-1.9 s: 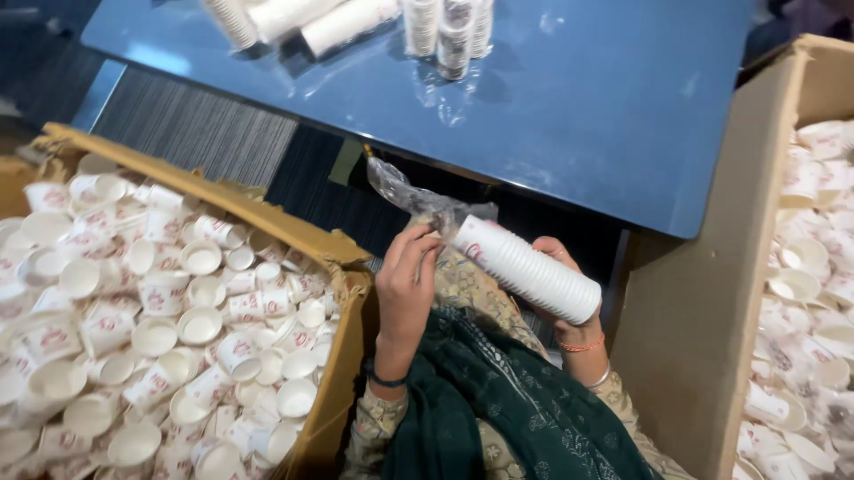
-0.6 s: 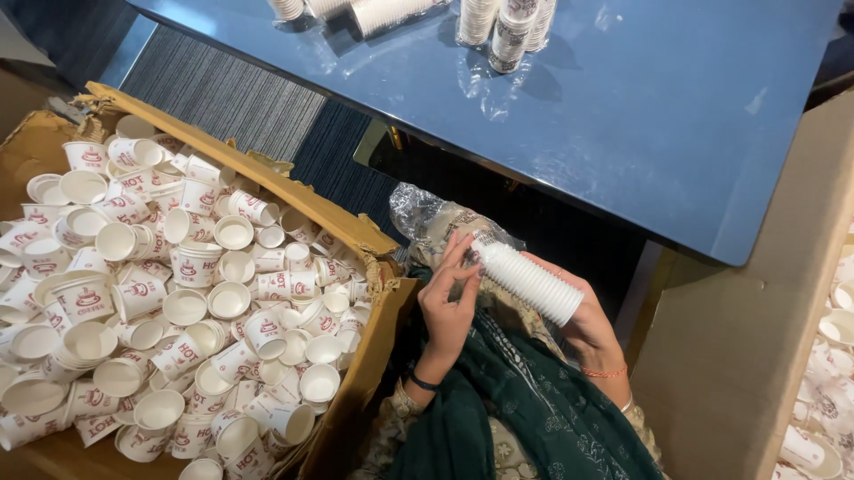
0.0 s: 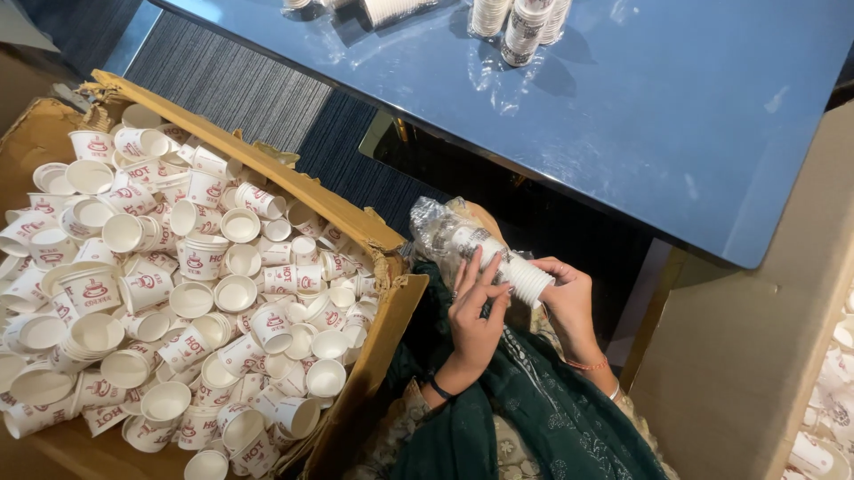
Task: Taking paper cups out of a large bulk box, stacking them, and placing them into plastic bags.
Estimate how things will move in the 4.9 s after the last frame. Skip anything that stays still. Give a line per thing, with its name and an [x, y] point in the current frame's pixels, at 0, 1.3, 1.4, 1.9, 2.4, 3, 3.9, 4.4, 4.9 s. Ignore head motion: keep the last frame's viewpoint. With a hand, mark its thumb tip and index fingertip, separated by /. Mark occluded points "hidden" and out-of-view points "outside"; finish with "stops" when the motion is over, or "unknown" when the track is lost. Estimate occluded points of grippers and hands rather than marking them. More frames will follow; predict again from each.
tall stack of paper cups: [504, 265] [493, 274] [496, 285] [520, 325] [520, 336] [551, 343] [588, 111] [591, 81] [577, 11]
clear plastic sleeve bag: [460, 240] [490, 276] [495, 287] [520, 322] [520, 336] [551, 343] [588, 111] [591, 81] [577, 11]
left hand: [505, 289]/[506, 289] [498, 307]/[463, 246] [516, 319]/[495, 259] [526, 325]/[514, 270] [528, 332]/[519, 295] [533, 338]/[531, 321] [505, 282]/[510, 269] [497, 281]/[505, 272] [496, 281]/[505, 272]
right hand: [527, 280]/[526, 264] [518, 271]/[521, 265] [518, 265]/[518, 257] [528, 280]/[526, 279] [520, 288]/[512, 275] [530, 277]/[509, 258] [549, 143]/[587, 118] [548, 123]/[581, 110] [552, 66]/[582, 46]

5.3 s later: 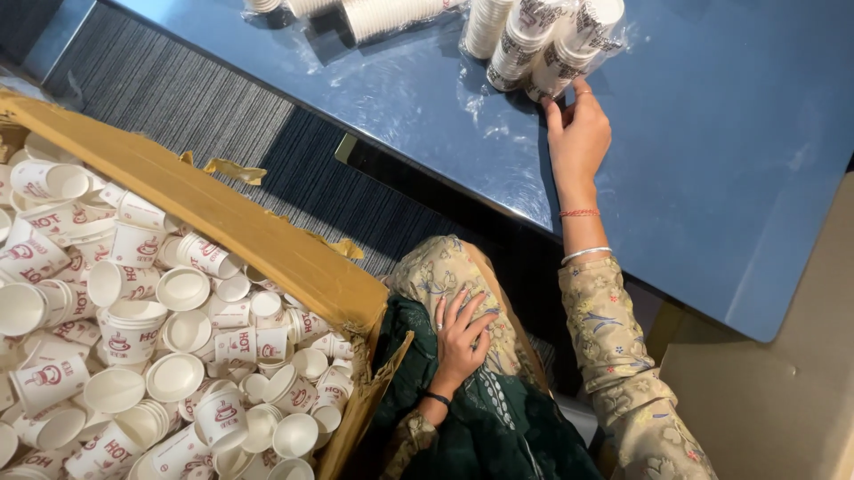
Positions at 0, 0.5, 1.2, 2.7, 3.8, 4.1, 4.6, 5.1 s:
tall stack of paper cups: [574, 48] [544, 34] stops
clear plastic sleeve bag: [574, 48] [544, 34] stops
left hand: [484, 328]/[494, 318] [486, 325]/[495, 317] [492, 370]/[491, 350] [194, 303]/[164, 288] outside [143, 282]/[83, 251] outside [3, 332]/outside
right hand: [547, 102]/[576, 79] [533, 111]/[552, 88] [519, 159]/[539, 125] [521, 162]/[539, 132] [534, 155]/[548, 127] [533, 150]/[547, 120] [528, 145]/[541, 119] [527, 139]/[537, 112]

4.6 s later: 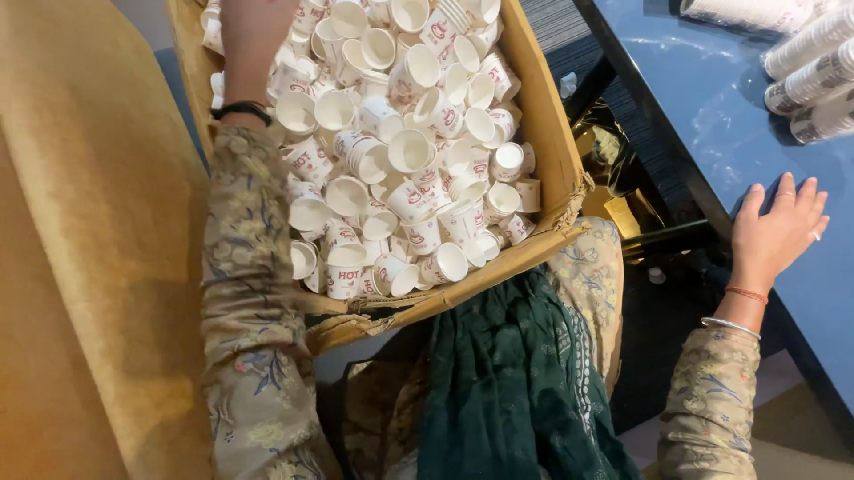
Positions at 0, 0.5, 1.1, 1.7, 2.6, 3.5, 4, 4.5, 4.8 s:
left hand: outside [290, 54]/[279, 23] [359, 101]/[372, 71] [431, 137]/[438, 101] [510, 278]/[500, 232] [453, 236]/[469, 210] [467, 234]/[461, 211] [417, 182]/[429, 145] [417, 157]/[436, 129]

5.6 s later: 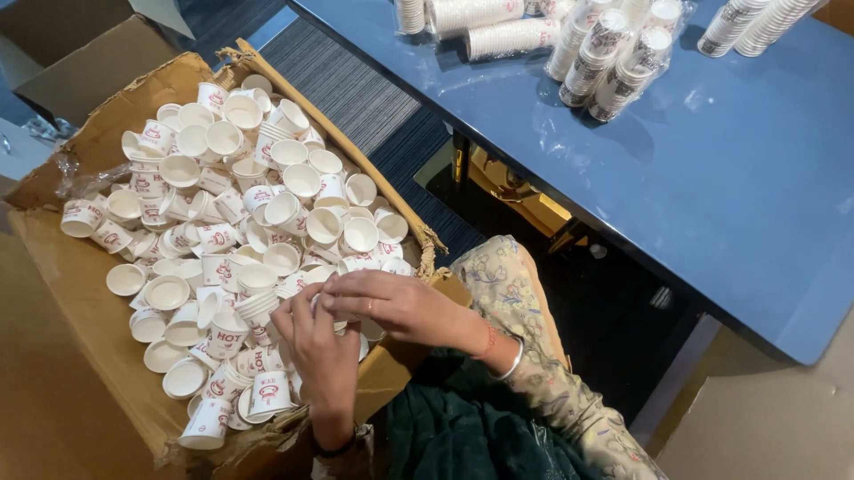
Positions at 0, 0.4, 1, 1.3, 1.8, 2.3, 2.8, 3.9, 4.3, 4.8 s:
short stack of paper cups: [328, 307] [351, 304] [363, 297] [367, 294] [408, 269] [502, 297] [499, 307] [539, 330] [464, 310] [346, 297]
left hand: [344, 317]/[331, 288] [359, 323]/[335, 285] [347, 320]/[323, 279] [369, 320]/[341, 280] [364, 304]/[330, 268] [473, 293]/[482, 256] [515, 324]/[497, 281] [556, 354]/[539, 288] [485, 325]/[444, 274] [368, 296]/[331, 277]
right hand: [362, 319]/[328, 304] [361, 295]/[347, 289] [383, 273]/[369, 272] [384, 274]/[363, 274] [412, 257]/[411, 244] [522, 286]/[521, 274] [570, 293]/[558, 274] [559, 309]/[566, 301] [483, 249]/[473, 231] [403, 278]/[382, 257]

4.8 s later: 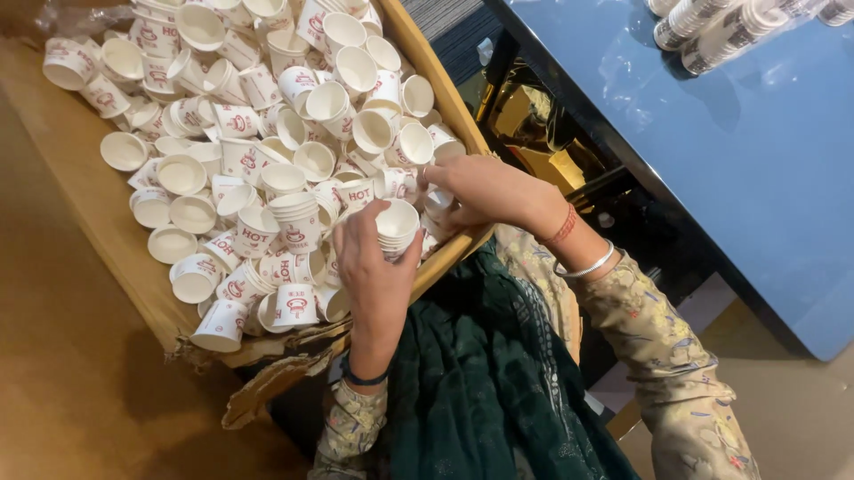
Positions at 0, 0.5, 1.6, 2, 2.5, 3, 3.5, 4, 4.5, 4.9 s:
short stack of paper cups: [395, 228] [407, 241] [385, 243] [394, 241] [402, 235] [405, 228] [417, 229] [415, 226] [405, 221] [405, 223]
few nested paper cups: hidden hidden [419, 199] [422, 235] [426, 222] [412, 217] hidden hidden hidden hidden
white paper cup with red print: hidden hidden hidden hidden hidden hidden hidden hidden [433, 141] [419, 155]
left hand: [416, 231]/[384, 203] [427, 252]/[391, 206] [393, 246]/[374, 210] [394, 256]/[387, 209] [421, 256]/[389, 193] [431, 244]/[395, 194] [436, 246]/[410, 198] [434, 245]/[394, 183] [422, 238]/[387, 185] [417, 238]/[383, 195]
right hand: [452, 217]/[431, 190] [436, 214]/[444, 141] [433, 228]/[430, 170] [445, 260]/[440, 208] [439, 250]/[441, 223] [425, 253]/[425, 233] [439, 184]/[438, 152] [432, 151]/[425, 121] [432, 189]/[419, 163] [425, 179]/[423, 128]

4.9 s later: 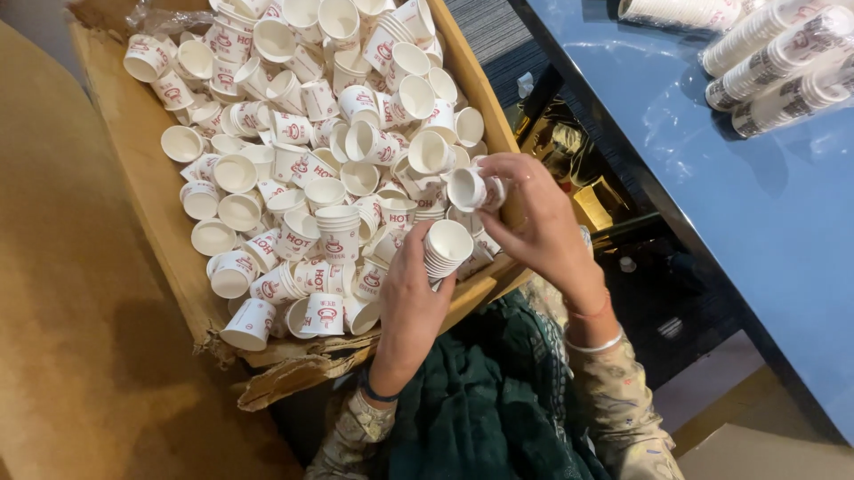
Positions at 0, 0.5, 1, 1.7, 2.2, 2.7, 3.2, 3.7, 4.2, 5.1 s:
short stack of paper cups: [444, 249] [449, 249] [443, 255] [449, 259] [441, 254] [451, 255] [452, 259] [461, 254] [445, 251] [466, 254]
white paper cup with red print: [475, 189] [460, 229] hidden hidden hidden hidden hidden hidden hidden hidden
white paper cup with red print: hidden hidden [458, 183] [462, 228] hidden hidden hidden hidden hidden hidden
nested white paper cups: hidden hidden hidden hidden hidden [496, 196] [490, 248] [517, 234] hidden hidden
left hand: [453, 265]/[429, 220] [455, 271]/[430, 209] [463, 273]/[431, 220] [459, 288]/[430, 223] [465, 279]/[422, 220] [450, 276]/[437, 225] [447, 285]/[442, 219] [451, 280]/[445, 217] [461, 271]/[418, 213] [451, 286]/[448, 227]
right hand: [476, 213]/[485, 165] [509, 261]/[465, 220] [471, 223]/[468, 219] [460, 256]/[462, 229] [486, 213]/[483, 206] [522, 217]/[523, 182] [494, 281]/[493, 250] [527, 260]/[537, 237] [480, 250]/[478, 216] [509, 272]/[512, 263]

